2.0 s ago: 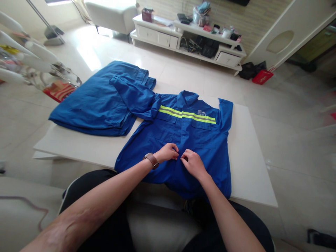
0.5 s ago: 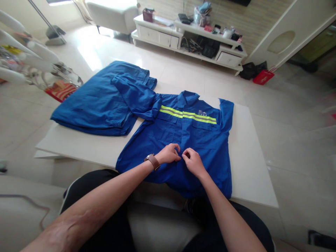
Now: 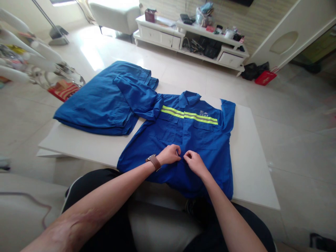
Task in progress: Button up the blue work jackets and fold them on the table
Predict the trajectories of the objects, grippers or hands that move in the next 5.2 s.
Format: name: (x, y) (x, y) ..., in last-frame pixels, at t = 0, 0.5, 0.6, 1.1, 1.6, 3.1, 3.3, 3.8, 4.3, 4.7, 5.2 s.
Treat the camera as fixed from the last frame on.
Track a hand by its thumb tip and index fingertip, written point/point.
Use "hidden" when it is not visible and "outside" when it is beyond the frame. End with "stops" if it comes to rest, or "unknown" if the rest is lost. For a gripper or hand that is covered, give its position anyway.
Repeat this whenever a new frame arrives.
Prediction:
blue work jacket with yellow reflective stripes: (183, 139) (182, 139) (181, 140) (179, 148) stops
left hand: (179, 158)/(180, 157) (178, 156)/(179, 151) (178, 155)/(177, 154) (174, 153)/(175, 151) (178, 153)/(180, 151) (177, 151)/(181, 152) (178, 151)/(181, 151) (179, 151)/(182, 152) (178, 152)/(182, 154) (181, 151)/(182, 153) (180, 151)/(180, 150)
right hand: (184, 156)/(185, 158) (186, 158)/(182, 147) (186, 159)/(183, 147) (185, 160)/(177, 150) (186, 156)/(182, 153) (185, 154)/(183, 149) stops

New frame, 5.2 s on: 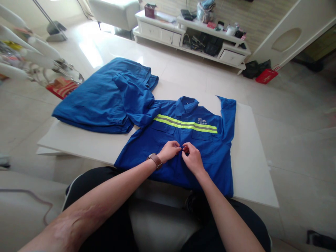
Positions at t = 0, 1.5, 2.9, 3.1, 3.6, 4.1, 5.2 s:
blue work jacket with yellow reflective stripes: (181, 148) (181, 149) (178, 159) (178, 162) (182, 164) stops
left hand: (180, 149)/(180, 149) (181, 150)/(178, 146) (174, 150)/(176, 148) (176, 156)/(176, 156) (180, 151)/(187, 149) stops
right hand: (184, 152)/(181, 147) (184, 151)/(182, 149) (183, 154)/(182, 155) (183, 155)/(184, 160) (184, 149)/(186, 148) stops

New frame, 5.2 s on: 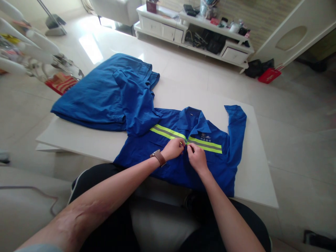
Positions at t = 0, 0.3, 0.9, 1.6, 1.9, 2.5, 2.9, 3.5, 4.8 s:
left hand: (182, 148)/(186, 148) (182, 148)/(185, 149) (186, 146)/(185, 148) (185, 147)/(183, 144) (186, 148)/(184, 143) (186, 147)/(183, 143) (186, 148)/(183, 143) (186, 146)/(181, 143) (185, 147)/(181, 143)

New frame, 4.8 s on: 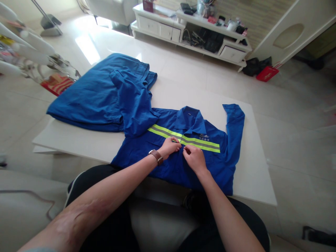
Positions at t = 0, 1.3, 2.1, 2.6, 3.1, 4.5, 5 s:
blue work jacket with yellow reflective stripes: (180, 163) (181, 163) (181, 156) (179, 149) (184, 129) (172, 161) (169, 158)
left hand: (183, 147)/(179, 143) (177, 147)/(179, 143) (174, 154)/(182, 137) (167, 158)/(172, 134) (171, 151)/(177, 137) (170, 159)/(178, 147) (170, 158)/(175, 148)
right hand: (185, 149)/(183, 152) (186, 148)/(184, 145) (185, 156)/(191, 143) (182, 153)/(192, 140) (190, 129)/(198, 119) (192, 160)/(197, 152) (242, 144)/(240, 145)

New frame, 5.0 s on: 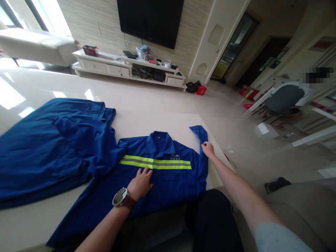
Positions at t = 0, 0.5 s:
right hand: (203, 145)/(203, 146) (241, 175)/(242, 171)

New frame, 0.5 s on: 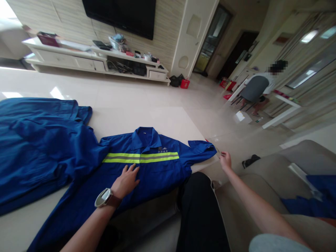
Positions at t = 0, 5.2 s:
blue work jacket with yellow reflective stripes: (138, 181) (144, 164)
left hand: (137, 180)/(139, 168) (147, 160)/(140, 148)
right hand: (219, 155)/(220, 153) (205, 120)/(208, 117)

